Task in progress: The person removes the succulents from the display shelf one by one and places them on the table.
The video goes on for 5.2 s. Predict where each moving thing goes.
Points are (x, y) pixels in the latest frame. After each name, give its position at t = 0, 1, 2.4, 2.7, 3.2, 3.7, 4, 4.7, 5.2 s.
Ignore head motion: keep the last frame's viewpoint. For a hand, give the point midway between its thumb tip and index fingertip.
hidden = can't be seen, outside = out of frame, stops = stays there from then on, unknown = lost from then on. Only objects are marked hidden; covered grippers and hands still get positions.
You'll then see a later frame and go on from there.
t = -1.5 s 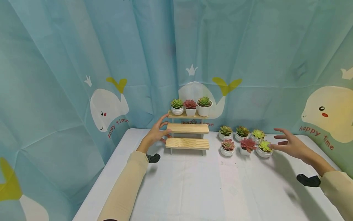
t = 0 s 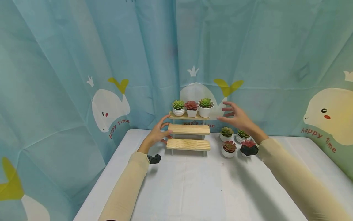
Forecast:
green succulent in wide round white pot: (206, 108) (206, 108) (209, 109) (215, 111) (225, 121) (233, 134) (237, 142) (235, 160) (233, 165)
right hand: (220, 110) (208, 105) (211, 106) (218, 109) (228, 119) (236, 133) (240, 141) (238, 159) (236, 164)

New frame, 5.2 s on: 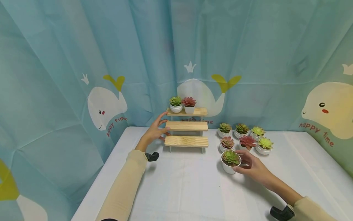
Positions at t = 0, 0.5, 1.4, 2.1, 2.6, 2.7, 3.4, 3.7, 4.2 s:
right hand: (234, 160) (235, 161) (235, 162) (236, 155) (231, 138) (229, 135) (207, 112) (201, 107) (194, 103)

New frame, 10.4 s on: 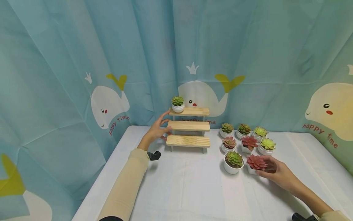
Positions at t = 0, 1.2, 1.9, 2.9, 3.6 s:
right hand: (257, 166) (265, 157) (254, 132) (203, 110) (187, 104)

